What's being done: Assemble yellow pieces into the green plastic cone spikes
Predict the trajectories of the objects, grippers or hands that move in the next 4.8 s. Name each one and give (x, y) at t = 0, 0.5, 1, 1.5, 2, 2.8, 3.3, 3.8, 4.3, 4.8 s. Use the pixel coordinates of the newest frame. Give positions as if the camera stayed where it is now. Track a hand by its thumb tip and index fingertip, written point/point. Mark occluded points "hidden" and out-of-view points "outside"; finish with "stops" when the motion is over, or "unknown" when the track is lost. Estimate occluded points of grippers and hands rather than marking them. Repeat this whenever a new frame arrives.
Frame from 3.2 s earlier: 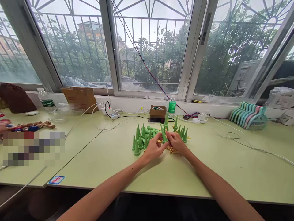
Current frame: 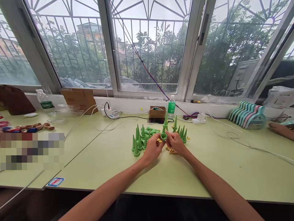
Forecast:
left hand: (166, 141)/(164, 141) (164, 136)/(162, 141) (161, 133)/(165, 144) (163, 134)/(165, 143) (167, 139)/(165, 143) (168, 143)/(166, 140) (167, 143)/(168, 139) (164, 140)/(165, 135) (164, 136)/(164, 145) (167, 140)/(163, 144)

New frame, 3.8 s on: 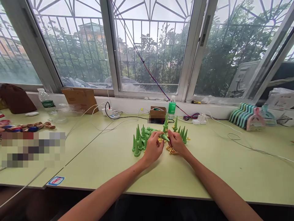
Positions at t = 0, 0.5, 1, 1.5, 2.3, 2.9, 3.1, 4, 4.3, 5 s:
left hand: (165, 140)/(165, 135) (165, 136)/(164, 145) (167, 140)/(164, 144) (167, 143)/(163, 142) (164, 141)/(160, 141) (164, 135)/(163, 142) (164, 136)/(162, 142) (167, 143)/(165, 146) (167, 141)/(166, 142) (163, 134)/(165, 145)
right hand: (168, 131)/(171, 141) (168, 131)/(170, 141) (167, 131)/(171, 143) (166, 132)/(171, 147) (165, 132)/(168, 143) (165, 133)/(169, 141) (165, 133)/(168, 141) (166, 133)/(171, 146) (165, 132)/(171, 145) (167, 131)/(169, 141)

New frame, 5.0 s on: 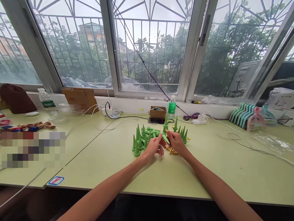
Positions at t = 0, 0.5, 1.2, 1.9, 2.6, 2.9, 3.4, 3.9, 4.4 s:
left hand: (164, 134)/(165, 145) (165, 136)/(163, 144) (168, 143)/(164, 143) (165, 139)/(162, 141) (165, 136)/(163, 143) (168, 141)/(163, 144) (167, 144)/(165, 146) (166, 140)/(163, 137) (164, 135)/(165, 144)
right hand: (167, 131)/(169, 141) (166, 132)/(169, 142) (165, 132)/(171, 147) (166, 132)/(170, 143) (165, 132)/(169, 141) (165, 133)/(170, 143) (165, 133)/(171, 146) (167, 131)/(171, 142) (166, 132)/(169, 142)

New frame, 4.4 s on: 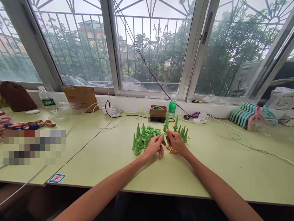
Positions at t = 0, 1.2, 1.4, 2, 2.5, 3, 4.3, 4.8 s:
green plastic cone spike: (165, 139) (166, 135) (168, 133) (164, 139) (164, 139) (164, 137) (164, 138) (165, 140)
left hand: (165, 134)/(165, 143) (165, 140)/(166, 138) (165, 137)/(163, 136) (163, 134)/(162, 143) (163, 134)/(161, 143) (167, 139)/(163, 143) (164, 133)/(165, 141) (165, 136)/(163, 142)

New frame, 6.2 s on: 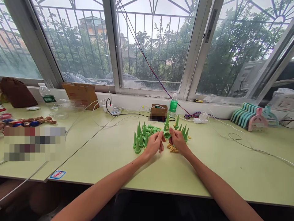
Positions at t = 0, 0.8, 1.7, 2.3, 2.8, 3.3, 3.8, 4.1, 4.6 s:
green plastic cone spike: (167, 134) (165, 138) (167, 137) (168, 134) (167, 139) (168, 141) (167, 136) stops
left hand: (164, 132)/(164, 140) (165, 134)/(164, 140) (166, 141)/(168, 140) (164, 133)/(163, 136) (166, 134)/(167, 144) (168, 138)/(164, 145) (166, 140)/(167, 141) (166, 138)/(168, 137) (163, 130)/(165, 140)

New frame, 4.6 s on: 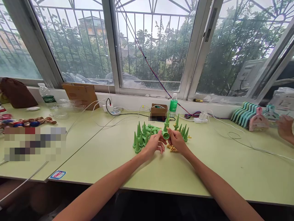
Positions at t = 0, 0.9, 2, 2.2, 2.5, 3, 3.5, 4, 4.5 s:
left hand: (163, 130)/(165, 140) (167, 135)/(165, 141) (166, 134)/(167, 138) stops
right hand: (168, 129)/(170, 140) (167, 130)/(170, 140) (165, 132)/(172, 140) (164, 134)/(172, 141) (163, 135)/(172, 142) (162, 136)/(170, 144) (161, 137)/(168, 146) (161, 138)/(167, 145) (162, 136)/(170, 143)

